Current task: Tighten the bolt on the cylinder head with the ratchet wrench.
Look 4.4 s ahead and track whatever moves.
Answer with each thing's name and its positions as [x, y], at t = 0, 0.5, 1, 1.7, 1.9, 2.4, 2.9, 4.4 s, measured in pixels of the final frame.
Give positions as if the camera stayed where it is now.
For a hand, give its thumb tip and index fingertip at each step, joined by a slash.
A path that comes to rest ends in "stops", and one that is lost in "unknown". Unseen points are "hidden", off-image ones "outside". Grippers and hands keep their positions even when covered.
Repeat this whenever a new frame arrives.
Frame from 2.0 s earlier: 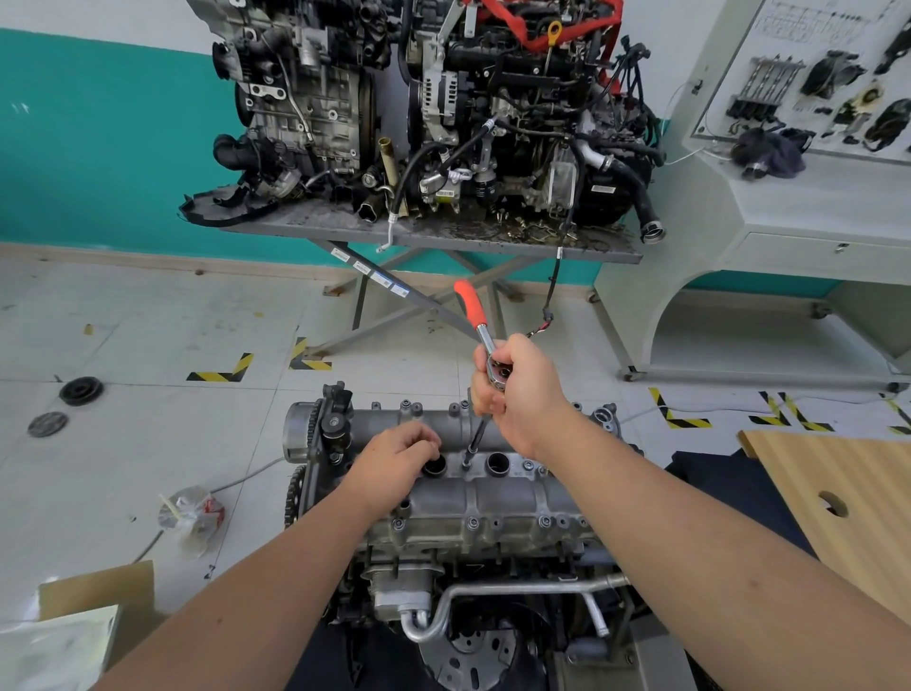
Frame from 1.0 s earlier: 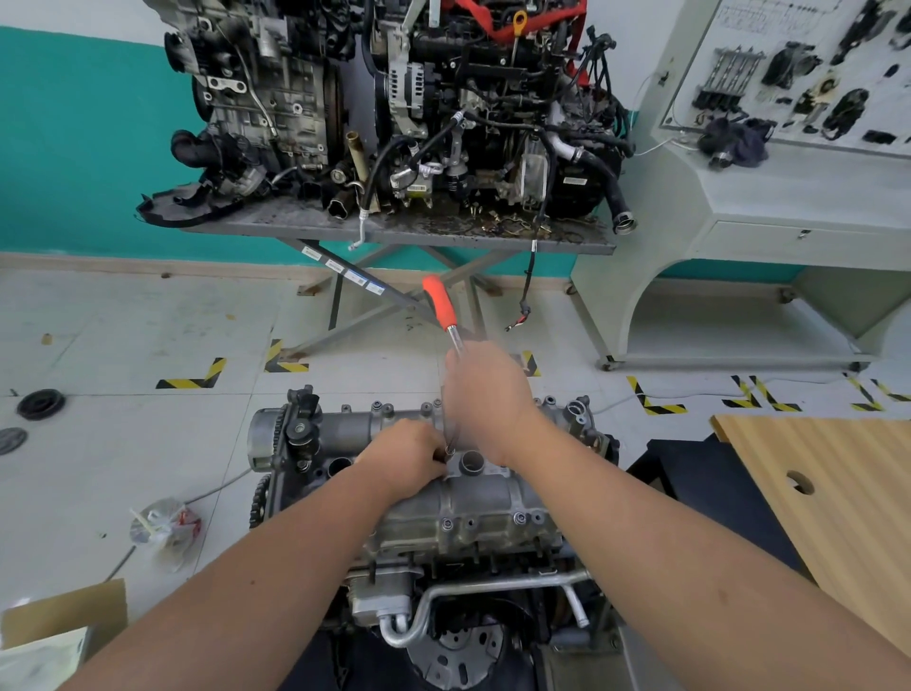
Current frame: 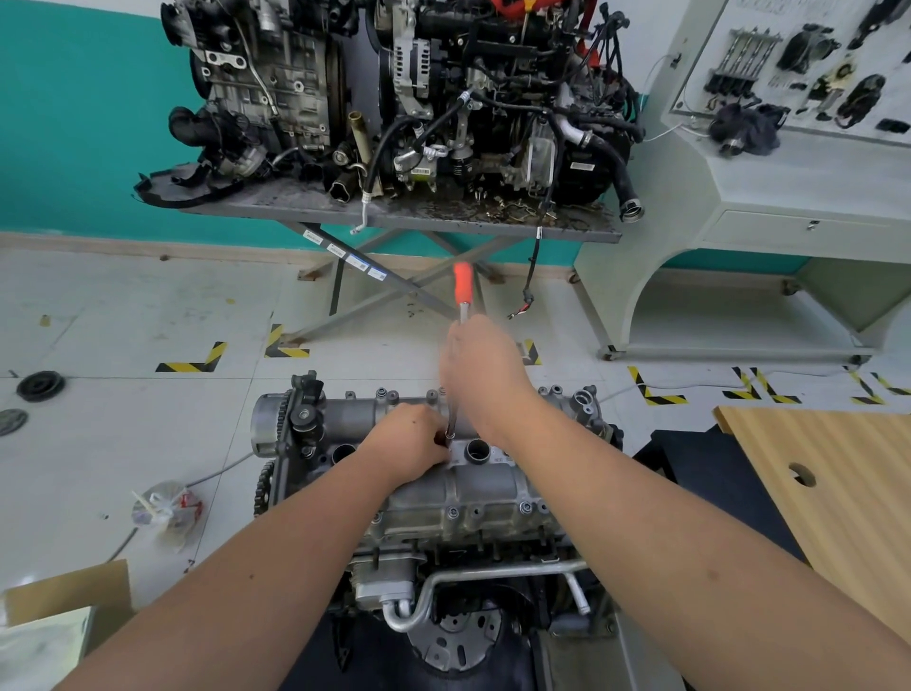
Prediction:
ratchet wrench with red handle and extension: [464, 311] [487, 335] [406, 367] [497, 342] [486, 347] [413, 339] [514, 347] [428, 388]
left hand: [438, 449]/[428, 449] [446, 446]/[428, 451] [445, 444]/[436, 412] [460, 423]/[435, 451] [453, 419]/[428, 449] [460, 427]/[439, 451] [457, 421]/[431, 451] [454, 423]/[449, 422]
right hand: [456, 342]/[463, 346] [435, 335]/[440, 325] [419, 366]/[428, 345] [444, 331]/[473, 339] [444, 335]/[445, 336] [417, 339]/[440, 345] [461, 323]/[461, 317] [442, 368]/[433, 356]

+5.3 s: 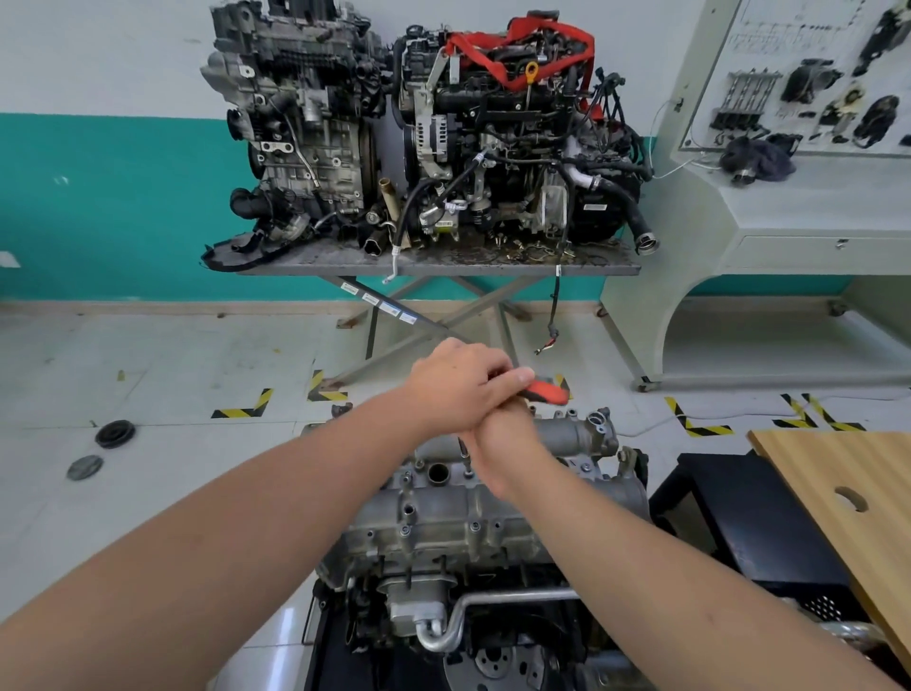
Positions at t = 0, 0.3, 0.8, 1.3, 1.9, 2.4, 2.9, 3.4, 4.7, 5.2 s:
ratchet wrench with red handle and extension: [524, 388] [502, 419] [491, 407] [480, 372] [527, 393] [412, 386] [510, 384] [428, 369] [526, 379] [421, 393]
left hand: [524, 364]/[503, 395] [512, 400]/[528, 394] [465, 376]/[487, 371] [478, 397]/[474, 360] [472, 461]/[458, 475] [468, 448]/[465, 451] [466, 446]/[449, 472] [468, 451]/[457, 467] [471, 448]/[456, 477] [456, 445]/[455, 462]
right hand: [460, 399]/[446, 388] [507, 434]/[503, 445] [508, 408]/[495, 404] [474, 391]/[460, 383] [480, 367]/[460, 359] [435, 379]/[446, 376] [463, 374]/[469, 368] [447, 364]/[464, 385] [469, 358]/[478, 361] [439, 382]/[449, 376]

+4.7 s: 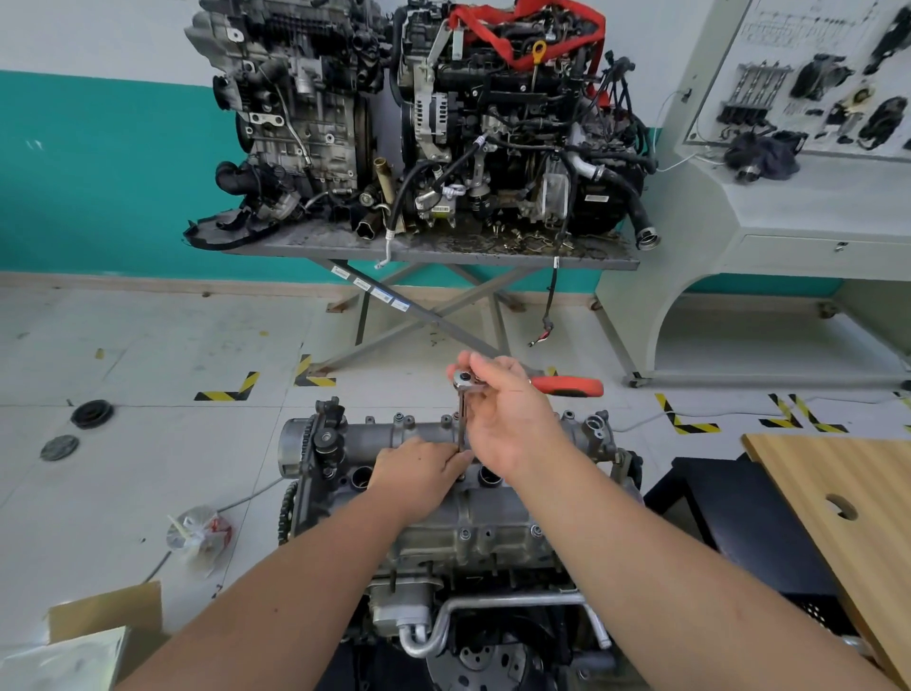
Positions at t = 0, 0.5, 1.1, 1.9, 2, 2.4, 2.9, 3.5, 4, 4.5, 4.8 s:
ratchet wrench with red handle and extension: [527, 383] [412, 394] [519, 378] [420, 369] [402, 381] [422, 370] [407, 378] [409, 383] [408, 390] [408, 390] [372, 358]
left hand: [464, 451]/[446, 481] [447, 447]/[445, 465] [463, 447]/[444, 475] [466, 453]/[448, 479] [461, 454]/[449, 475] [459, 456]/[449, 477] [461, 452]/[446, 476] [452, 453]/[444, 471] [464, 455]/[451, 466] [463, 454]/[448, 471] [424, 426]/[401, 450]
right hand: [466, 358]/[476, 362] [432, 383]/[443, 376] [465, 355]/[463, 349] [414, 371]/[455, 395] [398, 385]/[444, 406] [417, 366]/[461, 395] [405, 385]/[430, 386] [405, 382]/[441, 398] [404, 396]/[449, 412] [404, 397]/[443, 396] [374, 364]/[410, 375]

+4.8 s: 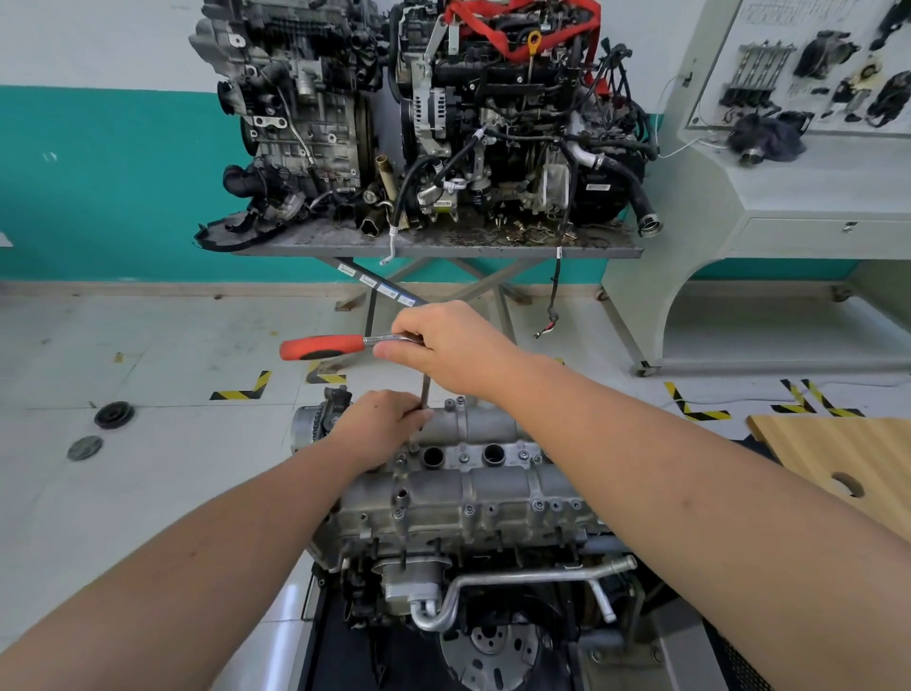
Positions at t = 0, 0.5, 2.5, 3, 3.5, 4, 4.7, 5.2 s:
ratchet wrench with red handle and extension: [373, 341] [349, 343] [346, 398] [404, 324] [385, 386] [363, 332] [371, 402] [384, 332]
left hand: [426, 408]/[405, 431] [406, 419]/[379, 444] [395, 431]/[396, 443] [410, 431]/[389, 466] [398, 436]/[395, 455] [409, 422]/[391, 463] [394, 434]/[407, 447] [404, 415]/[383, 458]
right hand: [375, 346]/[409, 356] [355, 346]/[382, 361] [350, 382]/[361, 361] [375, 336]/[372, 339] [375, 367]/[360, 355] [366, 347]/[363, 362] [371, 381]/[358, 367] [370, 354]/[363, 363]

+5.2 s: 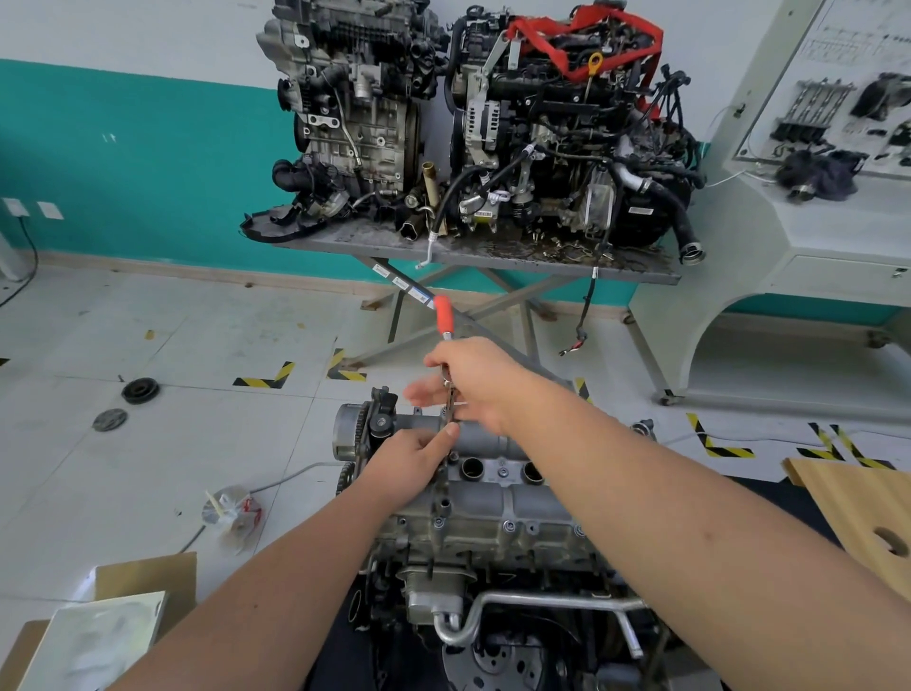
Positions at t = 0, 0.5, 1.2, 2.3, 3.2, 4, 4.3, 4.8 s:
ratchet wrench with red handle and extension: [447, 339] [481, 370] [408, 344] [423, 394] [471, 346] [406, 400] [417, 403] [435, 338]
left hand: [454, 423]/[429, 464] [443, 413]/[428, 461] [447, 418]/[427, 462] [440, 424]/[447, 439] [452, 438]/[428, 468] [441, 428]/[457, 432] [454, 431]/[434, 460] [457, 442]/[437, 475]
right hand: [431, 360]/[423, 368] [444, 355]/[427, 342] [411, 352]/[442, 367] [424, 389]/[410, 368] [423, 362]/[437, 357] [417, 385]/[411, 360] [414, 401]/[384, 359] [432, 341]/[430, 371]

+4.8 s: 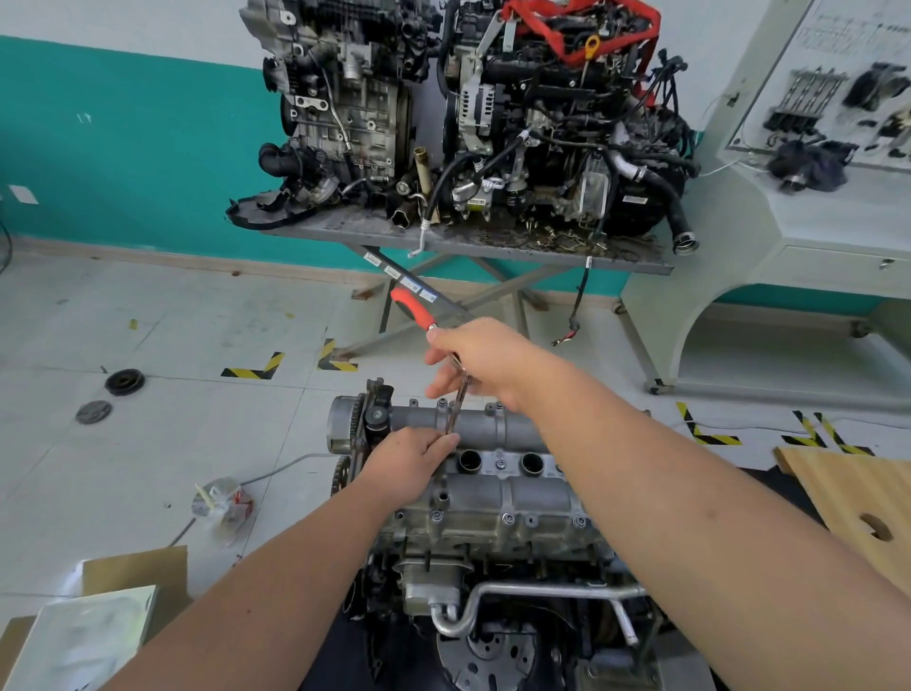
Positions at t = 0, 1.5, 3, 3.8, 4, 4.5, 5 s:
ratchet wrench with red handle and extension: [433, 329] [432, 400] [473, 327] [479, 367] [469, 363] [425, 403] [425, 427]
left hand: [454, 435]/[434, 469] [441, 443]/[436, 436] [446, 437]/[424, 465] [431, 461]/[429, 474] [450, 439]/[432, 468] [426, 399]/[427, 379] [461, 427]/[449, 458]
right hand: [430, 332]/[427, 363] [435, 382]/[403, 368] [453, 329]/[447, 335] [453, 336]/[431, 364] [418, 388]/[438, 371] [429, 379]/[405, 376] [435, 381]/[447, 388]

